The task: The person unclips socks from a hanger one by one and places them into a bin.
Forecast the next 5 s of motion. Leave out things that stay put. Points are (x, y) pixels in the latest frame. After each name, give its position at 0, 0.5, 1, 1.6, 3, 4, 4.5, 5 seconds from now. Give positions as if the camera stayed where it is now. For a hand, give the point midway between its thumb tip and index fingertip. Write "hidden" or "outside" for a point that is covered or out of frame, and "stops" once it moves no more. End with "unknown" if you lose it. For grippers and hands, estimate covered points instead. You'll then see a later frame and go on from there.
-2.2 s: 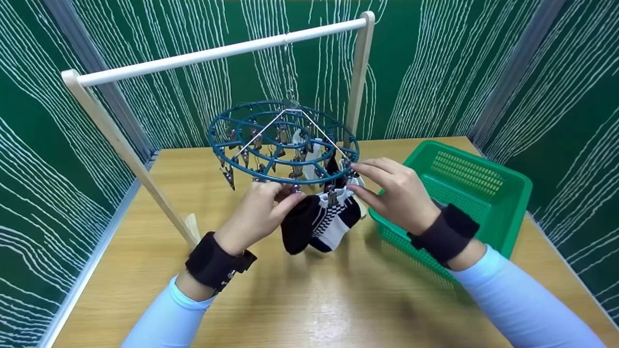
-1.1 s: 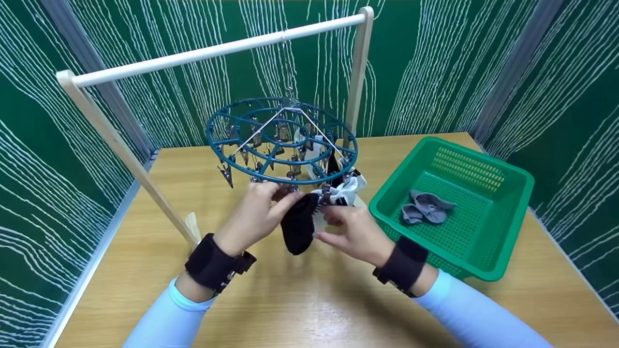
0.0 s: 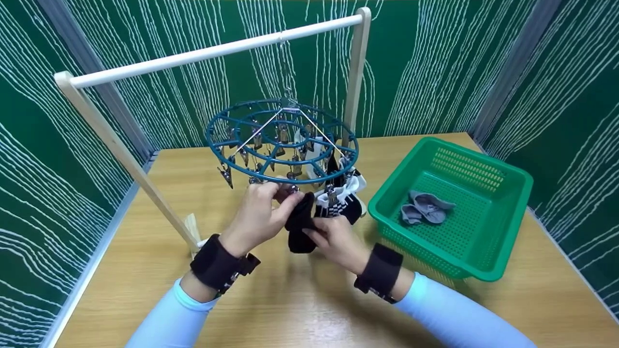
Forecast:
black sock: (301, 224) (302, 229) (308, 232) (316, 239) (390, 169) (423, 170) (416, 193) (413, 204)
right hand: (318, 230) (322, 233) (328, 232) (337, 222) (418, 153) (451, 156) (448, 180) (444, 193)

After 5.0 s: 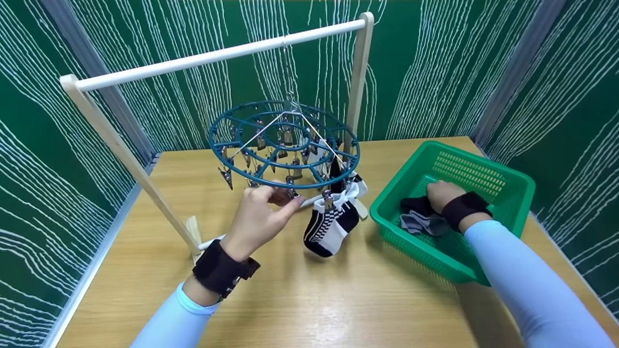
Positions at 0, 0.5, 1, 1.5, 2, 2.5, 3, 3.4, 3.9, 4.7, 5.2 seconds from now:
left hand: (312, 198) (311, 199) (313, 202) (314, 202) (312, 202) (306, 201) (301, 198) (309, 181) (296, 180) (269, 175) (261, 173)
right hand: (446, 197) (447, 198) (437, 178) (400, 156) (368, 154) (366, 153) (368, 149) (369, 149) (369, 149) (356, 160) (355, 165)

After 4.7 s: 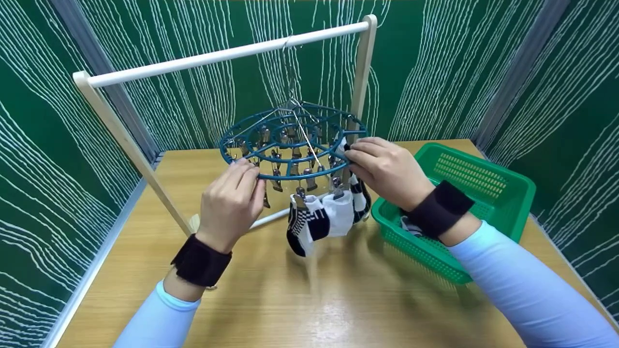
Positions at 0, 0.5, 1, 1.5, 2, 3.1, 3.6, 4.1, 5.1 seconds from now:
left hand: (272, 172) (264, 171) (267, 170) (294, 196) (307, 197) stops
right hand: (358, 159) (356, 163) (358, 167) (358, 166) (358, 167) (360, 172) (360, 197) (339, 231) (312, 237)

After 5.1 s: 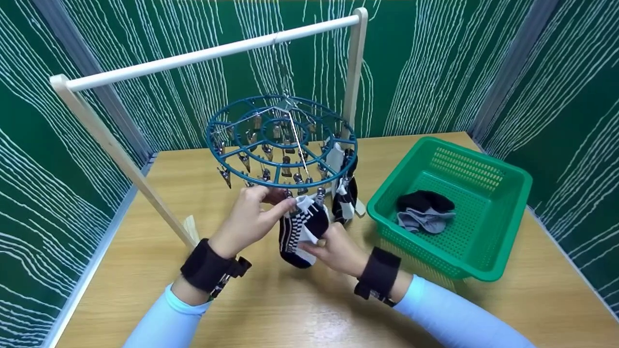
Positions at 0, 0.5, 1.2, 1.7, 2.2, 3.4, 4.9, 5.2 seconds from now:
black and white checkered sock: (302, 230) (302, 228) (303, 231) (316, 238) (340, 227) (420, 149) (442, 162) (421, 181)
right hand: (309, 236) (312, 236) (316, 239) (332, 247) (354, 236) (431, 158) (466, 176) (452, 190)

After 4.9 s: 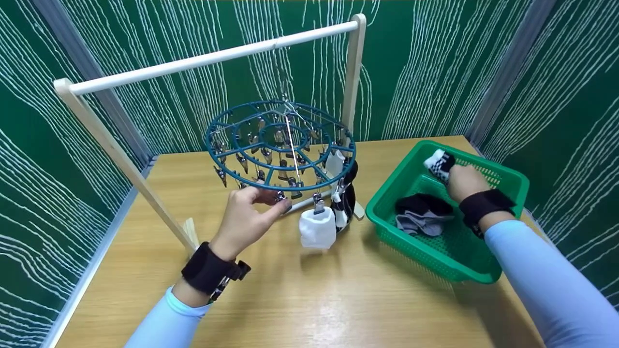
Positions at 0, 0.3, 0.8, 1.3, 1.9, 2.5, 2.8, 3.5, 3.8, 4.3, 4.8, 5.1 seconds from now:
black and white checkered sock: (440, 165) (420, 185) (419, 189) (428, 200) stops
left hand: (300, 199) (299, 200) (299, 201) (298, 201) (297, 202) (296, 204) (288, 201) (287, 183) (277, 181) (262, 177) (259, 176) (276, 190)
right hand: (464, 179) (450, 193) (444, 204) (434, 181) (381, 155) (363, 152) (364, 150) (369, 144) (366, 147) (358, 152) stops

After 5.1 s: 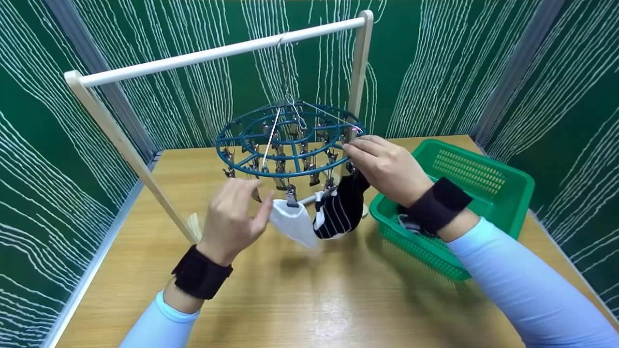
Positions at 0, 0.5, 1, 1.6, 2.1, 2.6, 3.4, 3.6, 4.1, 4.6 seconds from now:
white sock: (293, 221) (293, 221) (293, 221) (293, 221) (293, 221) (293, 221) (294, 230) (294, 227) (296, 230) (299, 239)
left hand: (280, 186) (305, 192) (308, 196) (308, 197) (307, 197) (308, 198) (307, 196) stops
right hand: (360, 150) (360, 151) (360, 154) (367, 176) (344, 236) (325, 240) (313, 236) (313, 240) (318, 240) (323, 239)

